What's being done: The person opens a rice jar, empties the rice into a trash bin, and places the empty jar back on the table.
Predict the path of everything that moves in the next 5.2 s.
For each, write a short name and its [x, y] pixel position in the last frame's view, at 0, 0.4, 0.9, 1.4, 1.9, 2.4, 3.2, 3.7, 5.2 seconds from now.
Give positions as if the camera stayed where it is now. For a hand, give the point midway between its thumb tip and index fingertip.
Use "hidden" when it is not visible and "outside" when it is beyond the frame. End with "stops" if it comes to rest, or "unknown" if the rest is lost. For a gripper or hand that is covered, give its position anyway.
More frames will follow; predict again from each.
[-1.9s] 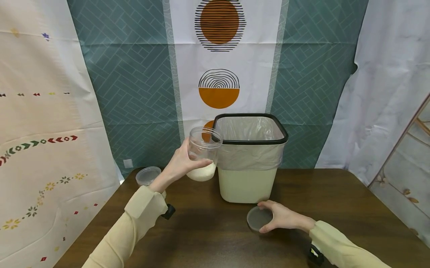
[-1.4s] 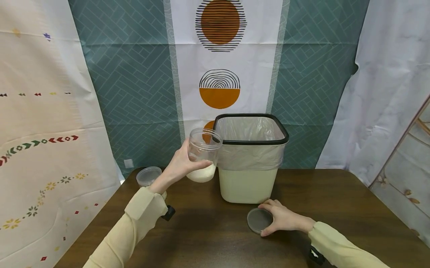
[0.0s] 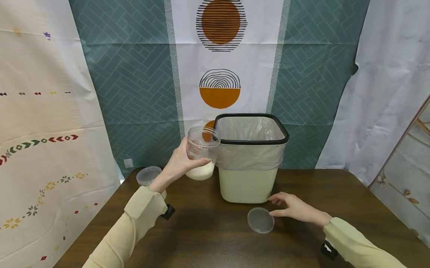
clear plastic jar: [202, 153] [201, 152] [200, 151] [199, 149] [198, 147] [195, 146] [191, 143] [191, 139] [202, 117]
left hand: [199, 148] [199, 149] [198, 148] [198, 146] [196, 145] [193, 143] [188, 140] [189, 135] [200, 117]
right hand: [269, 207] [274, 196] [281, 180] [283, 168] [286, 156] [291, 139] [285, 122] [280, 122] [281, 124]

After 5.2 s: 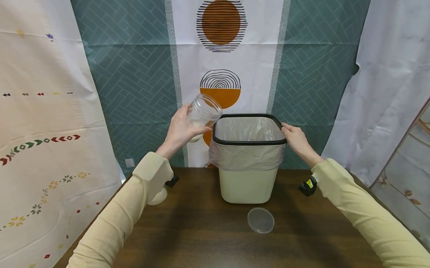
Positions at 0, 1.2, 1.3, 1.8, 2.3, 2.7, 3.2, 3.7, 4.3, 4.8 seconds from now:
clear plastic jar: [202, 118] [210, 111] [210, 110] [213, 113] [215, 114] [217, 115] [219, 114] [223, 115] [230, 116] [233, 119]
left hand: [200, 117] [207, 112] [208, 111] [213, 115] [213, 112] [217, 113] [218, 110] [223, 109] [234, 112] [240, 118]

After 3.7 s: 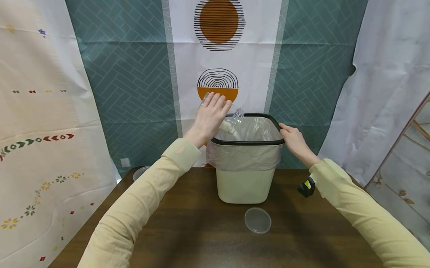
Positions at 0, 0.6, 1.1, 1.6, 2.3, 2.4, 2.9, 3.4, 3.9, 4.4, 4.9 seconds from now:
clear plastic jar: [221, 115] [228, 116] [231, 118] [227, 114] [232, 115] [233, 114] [231, 113] [229, 100] [228, 101] [222, 105] [221, 109]
left hand: [221, 109] [232, 112] [237, 117] [232, 111] [242, 115] [243, 114] [235, 105] [230, 102] [227, 102] [221, 105] [220, 111]

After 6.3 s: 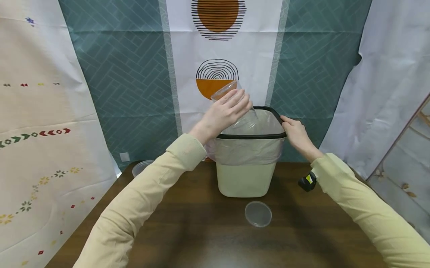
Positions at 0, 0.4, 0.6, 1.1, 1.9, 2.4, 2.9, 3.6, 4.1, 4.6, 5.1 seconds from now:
clear plastic jar: [234, 108] [233, 113] [234, 111] [234, 110] [242, 110] [246, 112] [249, 111] [246, 114] [250, 109] stops
left hand: [242, 103] [242, 110] [238, 108] [237, 104] [243, 105] [216, 108] [212, 118] stops
right hand: [282, 117] [282, 118] [281, 118] [267, 110] [249, 116] [253, 117] [255, 118] [254, 119] [255, 115] [255, 115] [254, 119]

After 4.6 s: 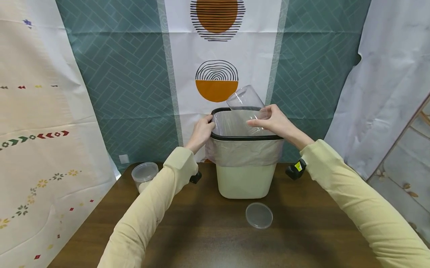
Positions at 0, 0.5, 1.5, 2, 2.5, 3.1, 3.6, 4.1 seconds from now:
clear plastic jar: [249, 109] [247, 112] [247, 110] [249, 112] [249, 117] [248, 117] [249, 114] [263, 103]
right hand: [254, 116] [254, 120] [255, 111] [257, 111] [254, 114] [254, 115] [255, 111] [269, 102]

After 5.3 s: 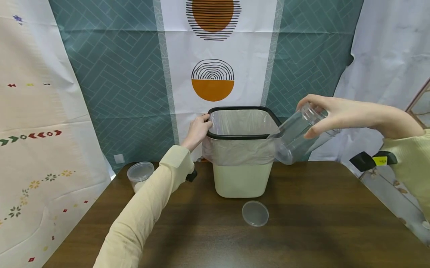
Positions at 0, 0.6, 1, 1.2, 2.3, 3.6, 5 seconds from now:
clear plastic jar: [298, 135] [295, 170] [294, 186] [292, 194] [288, 205] stops
right hand: [300, 121] [292, 160] [290, 178] [289, 186] [283, 200] stops

